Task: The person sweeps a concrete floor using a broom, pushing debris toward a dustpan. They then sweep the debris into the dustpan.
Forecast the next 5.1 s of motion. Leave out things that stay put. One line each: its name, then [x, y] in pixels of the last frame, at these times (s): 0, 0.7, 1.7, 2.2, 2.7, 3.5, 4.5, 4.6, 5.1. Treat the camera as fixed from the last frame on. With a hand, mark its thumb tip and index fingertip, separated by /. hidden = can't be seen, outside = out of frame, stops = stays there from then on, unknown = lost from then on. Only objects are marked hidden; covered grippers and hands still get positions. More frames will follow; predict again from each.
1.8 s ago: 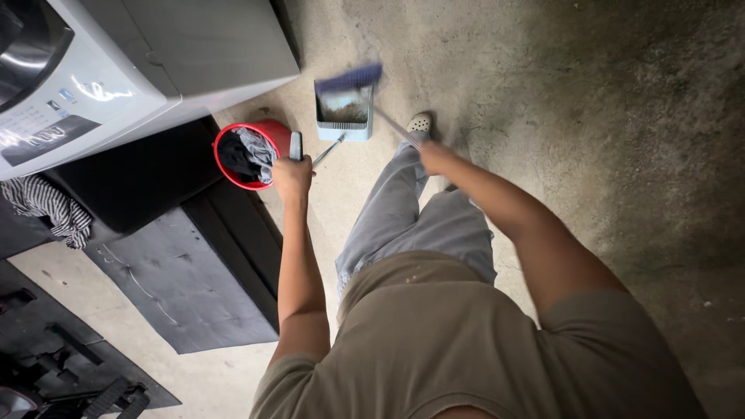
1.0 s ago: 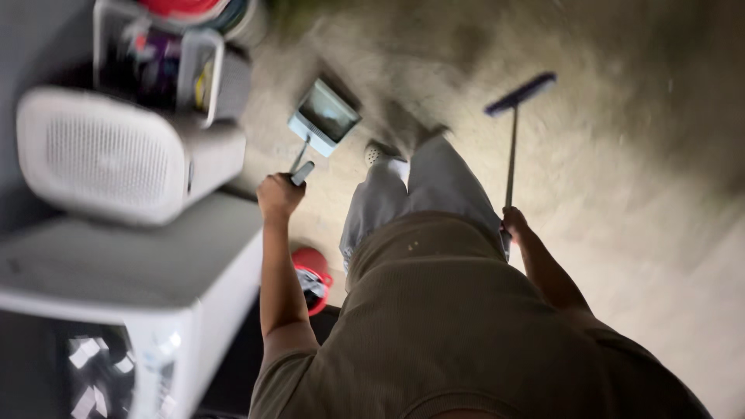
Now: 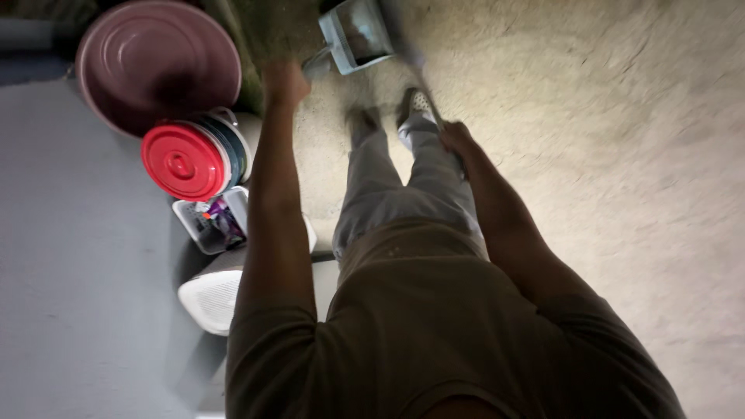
light blue long-handled dustpan: [355, 38] [351, 28] [344, 17] outside outside outside outside outside outside
broom with purple-blue bristles: [421, 81] [453, 90] [386, 78] [553, 116] [585, 47] [567, 15] outside outside [537, 88]
left hand: [304, 82]/[295, 79] [300, 30]/[293, 27] [306, 17]/[295, 12] outside outside outside outside outside outside
right hand: [443, 134]/[439, 127] [453, 100]/[457, 97] [400, 123]/[402, 109] [514, 154]/[518, 150] [521, 81]/[535, 81] [524, 31]/[534, 33] [485, 8]/outside [502, 58]/[517, 41] [488, 95]/[498, 97]

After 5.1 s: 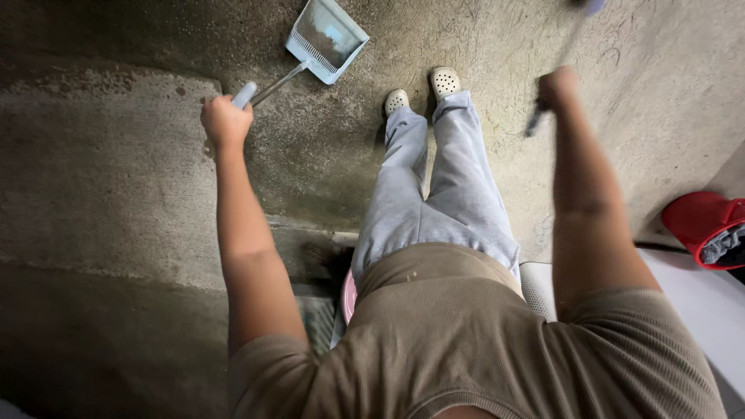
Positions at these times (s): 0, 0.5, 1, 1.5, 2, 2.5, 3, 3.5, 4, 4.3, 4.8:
light blue long-handled dustpan: [326, 41] [328, 40] [327, 42] [320, 49] [316, 51] [310, 40] outside outside hidden hidden hidden
broom with purple-blue bristles: [568, 49] [402, 62] [450, 44] [405, 56] [465, 59] [458, 16] [656, 57] outside outside outside hidden
left hand: [246, 105]/[237, 104] [249, 84]/[236, 83] [251, 80]/[242, 79] [253, 84]/[245, 83] [258, 83]/[251, 84] [249, 86]/[238, 84] outside outside unknown
right hand: [540, 106]/[549, 96] [451, 132]/[444, 110] [422, 117]/[441, 100] [446, 144]/[447, 123] [432, 122]/[438, 119] [495, 111]/[498, 86] [613, 76]/[614, 82] outside outside outside unknown

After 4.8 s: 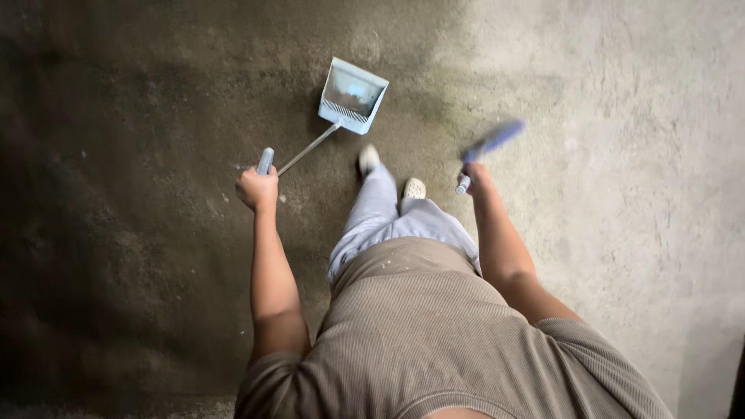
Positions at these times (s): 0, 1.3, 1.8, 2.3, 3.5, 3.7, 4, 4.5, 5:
light blue long-handled dustpan: [352, 98] outside outside outside outside outside outside outside outside
broom with purple-blue bristles: [481, 155] outside outside outside outside outside outside outside outside
left hand: [271, 165]/[261, 171] outside outside outside outside outside outside outside outside
right hand: [461, 161]/[462, 164] outside outside outside outside outside outside outside outside

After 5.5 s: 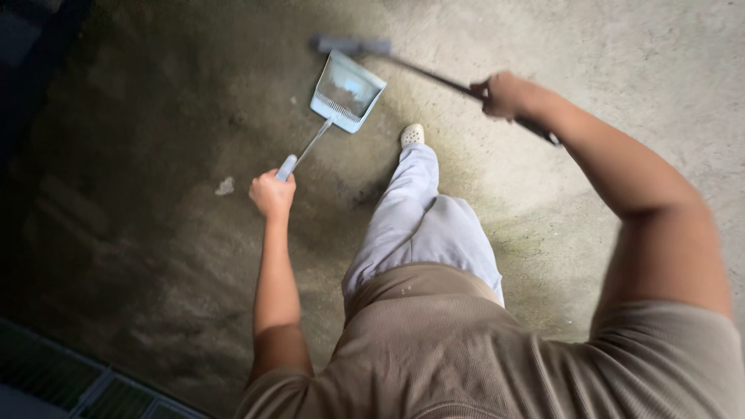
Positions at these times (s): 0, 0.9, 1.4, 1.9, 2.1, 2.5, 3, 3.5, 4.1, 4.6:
light blue long-handled dustpan: [347, 92] [353, 87] [356, 101] [427, 85] [464, 68] [549, 18] [571, 5] outside [578, 7] [568, 18]
broom with purple-blue bristles: [428, 74] [433, 48] [416, 131] [618, 187] [662, 196] [614, 90] [707, 52] [602, 55] [586, 55] [650, 26]
left hand: [289, 171]/[281, 173] [289, 162]/[282, 165] [288, 166]/[278, 169] [308, 140]/[297, 135] [349, 119]/[338, 114] [445, 35]/[436, 31] [494, 12]/[483, 4] [510, 18]/[497, 14] [512, 10]/[502, 5] [505, 14]/[493, 8]
right hand: [492, 102]/[475, 85] [475, 110]/[468, 81] [464, 191]/[462, 166] [574, 246]/[567, 245] [611, 220]/[605, 229] [575, 144]/[587, 134] [697, 117]/[695, 104] [632, 127]/[628, 108] [584, 127]/[592, 105] [604, 108]/[622, 87]

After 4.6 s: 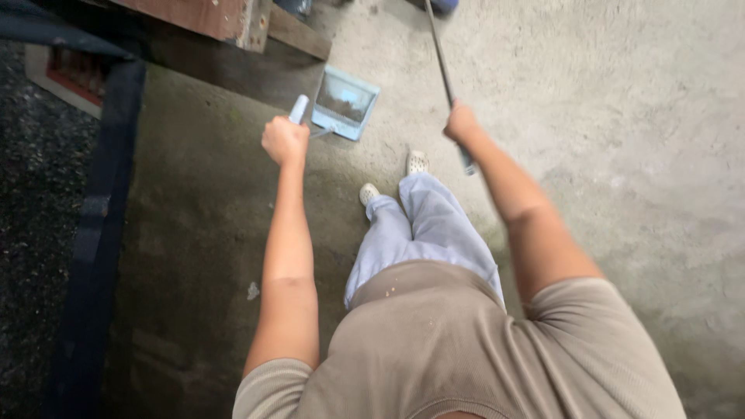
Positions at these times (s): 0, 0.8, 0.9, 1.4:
broom with purple-blue bristles: [441, 64] [446, 70] [419, 83] [394, 73]
right hand: [449, 127]/[456, 107] [453, 123]/[456, 109] [439, 137]/[440, 124] [423, 122]/[421, 109]

